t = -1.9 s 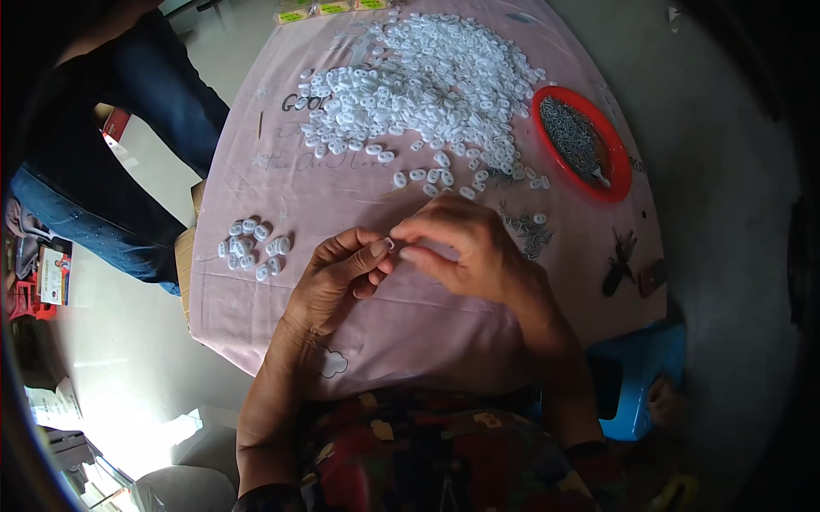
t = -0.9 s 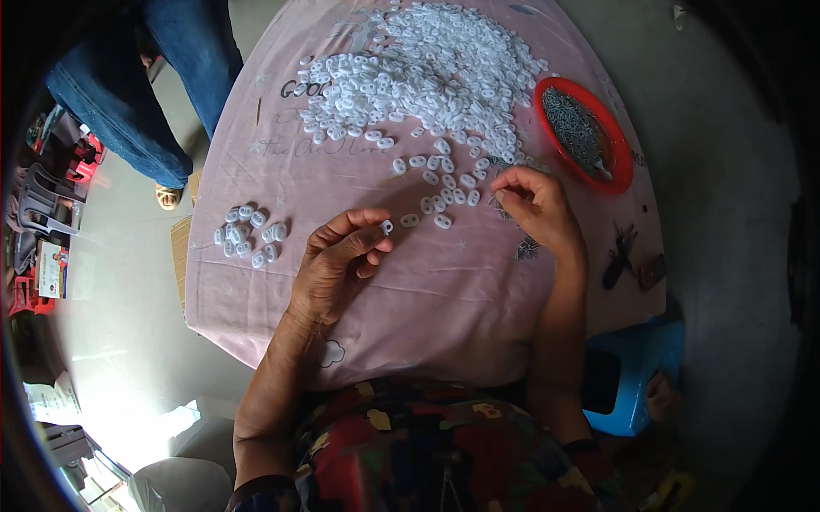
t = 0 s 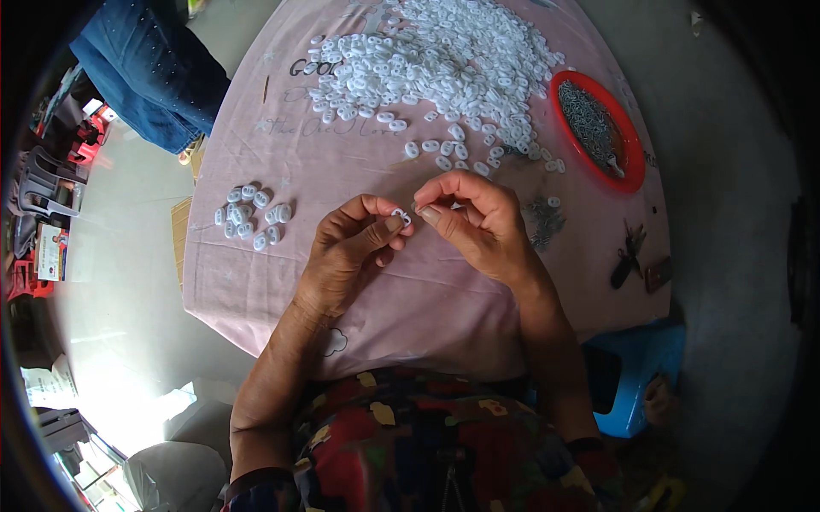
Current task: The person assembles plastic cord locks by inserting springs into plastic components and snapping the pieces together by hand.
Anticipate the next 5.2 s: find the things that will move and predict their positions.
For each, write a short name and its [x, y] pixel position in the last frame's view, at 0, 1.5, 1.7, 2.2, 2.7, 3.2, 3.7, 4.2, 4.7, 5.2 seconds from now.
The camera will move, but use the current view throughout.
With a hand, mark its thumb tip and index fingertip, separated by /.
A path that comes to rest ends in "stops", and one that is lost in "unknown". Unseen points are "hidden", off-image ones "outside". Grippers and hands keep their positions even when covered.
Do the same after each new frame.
small metal spring: [413, 209] [412, 215] [414, 217] [408, 212] [402, 207] [396, 202] [407, 211] stops
right hand: [431, 212]/[423, 200] [434, 217]/[427, 204] [430, 221]/[423, 215] [421, 216]/[415, 216] [424, 217]/[420, 215] [433, 207]/[431, 190] [435, 214]/[431, 200] [425, 216]/[416, 195] [431, 212]/[427, 188] [428, 216]/[426, 193]

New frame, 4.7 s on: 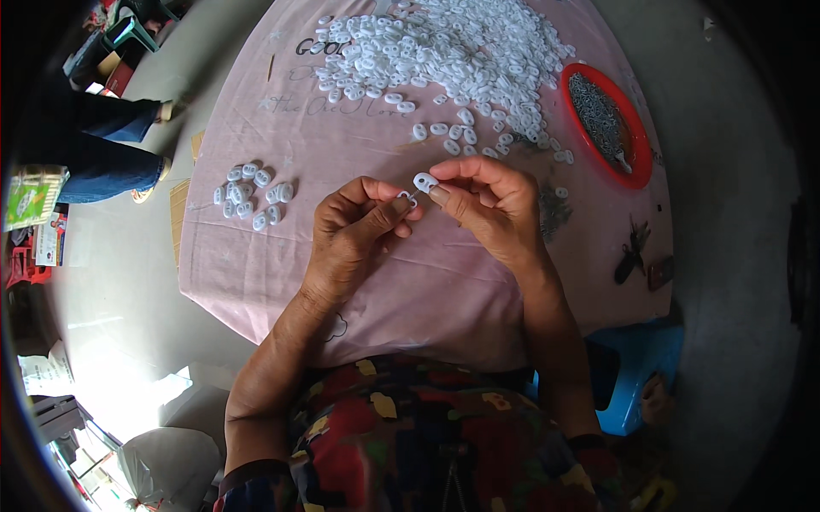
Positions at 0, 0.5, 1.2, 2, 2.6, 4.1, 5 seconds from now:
white plastic cord lock plunger: [407, 200] [407, 199] [410, 200] [408, 202] [411, 205] [414, 214] [417, 219]
white oval cord lock housing: [425, 183] [424, 184] [415, 189] [412, 189] [413, 193] [416, 202] [421, 211]
left hand: [397, 200]/[401, 199] [397, 201]/[401, 199] [396, 194]/[404, 193] [387, 192]/[400, 182] [395, 193]/[403, 189] [400, 213]/[399, 215] [404, 206]/[410, 210]
right hand: [438, 195]/[436, 171] [436, 199]/[434, 175] [430, 201]/[426, 182] [426, 203]/[422, 183] [410, 220]/[419, 178] [421, 233]/[411, 181] [417, 227]/[408, 182]

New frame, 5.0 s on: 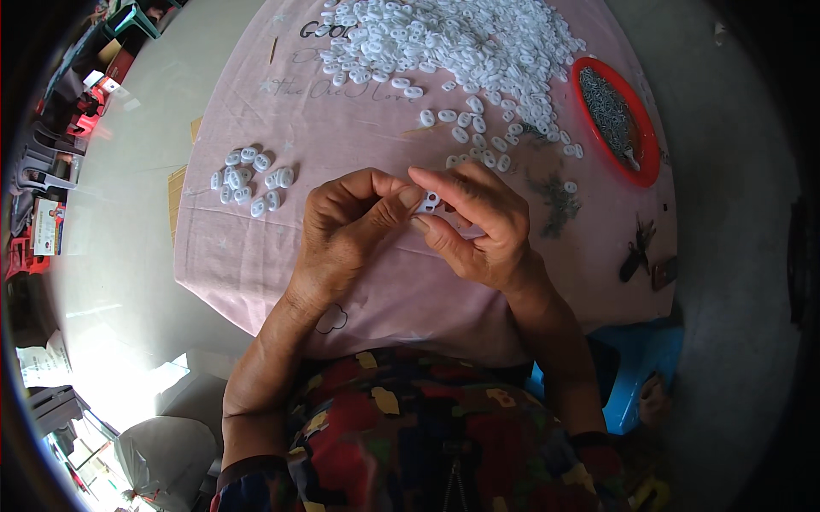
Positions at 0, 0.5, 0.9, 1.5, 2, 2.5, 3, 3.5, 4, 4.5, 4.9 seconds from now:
white oval cord lock housing: [429, 200] [425, 205] [426, 209] [419, 205] [416, 225] [416, 229] [399, 208] hidden hidden hidden hidden
left hand: [411, 193]/[417, 198] [402, 198]/[407, 204] [403, 206]/[408, 211] [403, 199]/[403, 209] [401, 213]/[401, 221] [404, 218]/[402, 227] [387, 208]/[387, 212] [269, 162]/[267, 142] [283, 154]/[279, 132] [454, 232]/[481, 207] [459, 166]/[469, 143]
right hand: [423, 216]/[417, 168] [416, 219]/[409, 177] [418, 219]/[412, 184] [408, 226]/[418, 183] [405, 231]/[426, 218] [404, 238]/[428, 226] [415, 220]/[429, 197] [523, 133]/[534, 146] [523, 163]/[525, 156] [527, 165]/[526, 157] [538, 146]/[533, 131]

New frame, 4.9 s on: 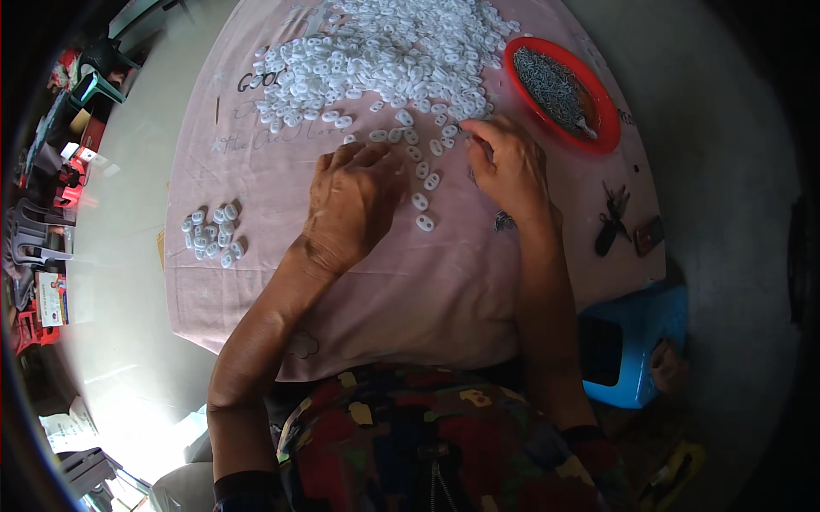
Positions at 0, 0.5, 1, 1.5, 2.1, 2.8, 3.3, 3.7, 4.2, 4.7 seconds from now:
left hand: [396, 183]/[401, 159] [433, 120]/[435, 117] [439, 129]/[440, 117] [425, 128]/[420, 121] [372, 200]/[380, 187] [364, 202]/[369, 191] [374, 203]/[382, 186] [374, 207]/[379, 196] [375, 205]/[382, 196] [370, 202]/[375, 193]
right hand: [474, 142]/[467, 129] [479, 147]/[475, 135] [468, 146]/[468, 138] [471, 147]/[470, 136] [469, 157]/[469, 148] [457, 146]/[455, 142] [480, 151]/[479, 142] [498, 152]/[495, 141] [482, 144]/[484, 136] [402, 196]/[401, 187]

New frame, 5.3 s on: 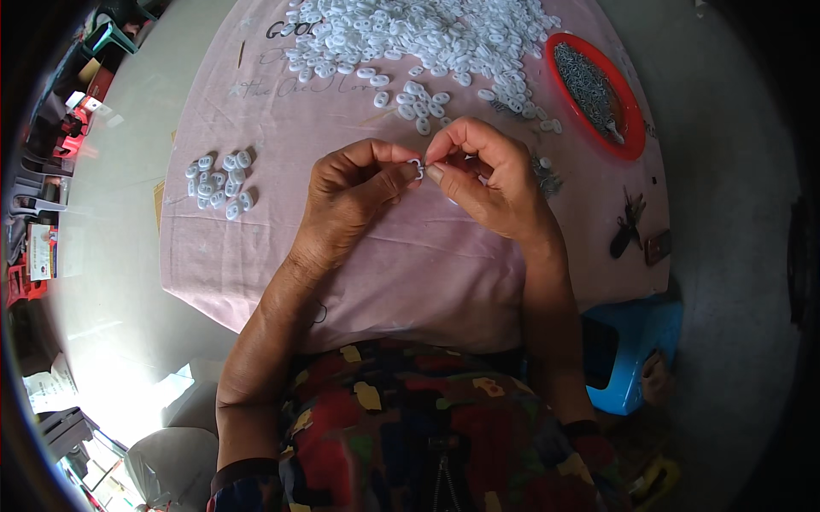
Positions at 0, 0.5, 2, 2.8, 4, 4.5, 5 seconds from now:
second small metal spring: [424, 166] hidden [402, 151] hidden [414, 149] [414, 153] [412, 156]
second white oval cord lock housing: [478, 127] [478, 127] [478, 127] [475, 125] [426, 137] [424, 137] [418, 145]
left hand: [407, 170]/[412, 158] [407, 175]/[410, 167] [389, 154]/[392, 154] [384, 153]/[388, 155] [396, 157]/[402, 153] [401, 160]/[404, 157] [401, 161]/[403, 158]
right hand: [435, 170]/[437, 158] [430, 171]/[436, 162] [480, 133]/[481, 119] [494, 132]/[488, 117] [436, 142]/[429, 130] [439, 139]/[431, 131] [432, 149]/[427, 141]

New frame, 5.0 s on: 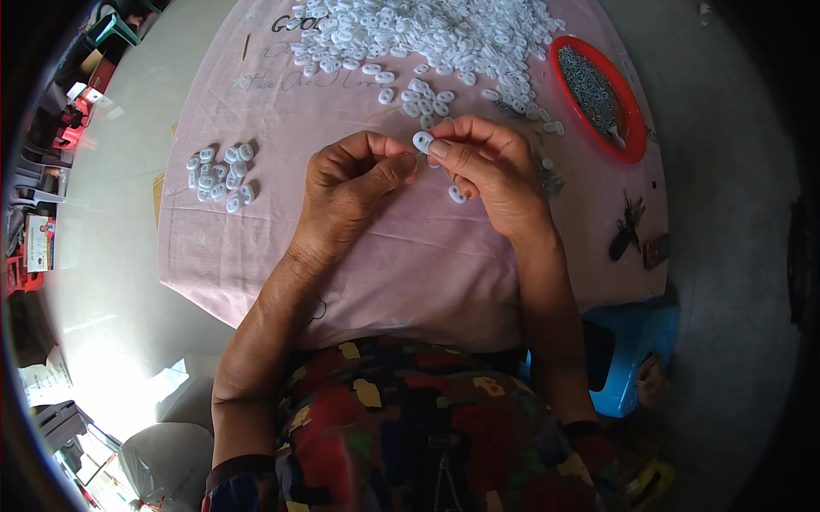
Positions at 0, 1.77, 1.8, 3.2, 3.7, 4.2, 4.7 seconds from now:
left hand: [405, 158]/[408, 155] [402, 158]/[407, 149] [401, 158]/[407, 148] [401, 157]/[404, 146] [401, 156]/[409, 140] stops
right hand: [436, 147]/[432, 139] [433, 152]/[431, 147] [433, 151]/[431, 146] [432, 150]/[427, 140] [435, 150]/[430, 140] [434, 150]/[432, 142] [421, 165]/[419, 130]

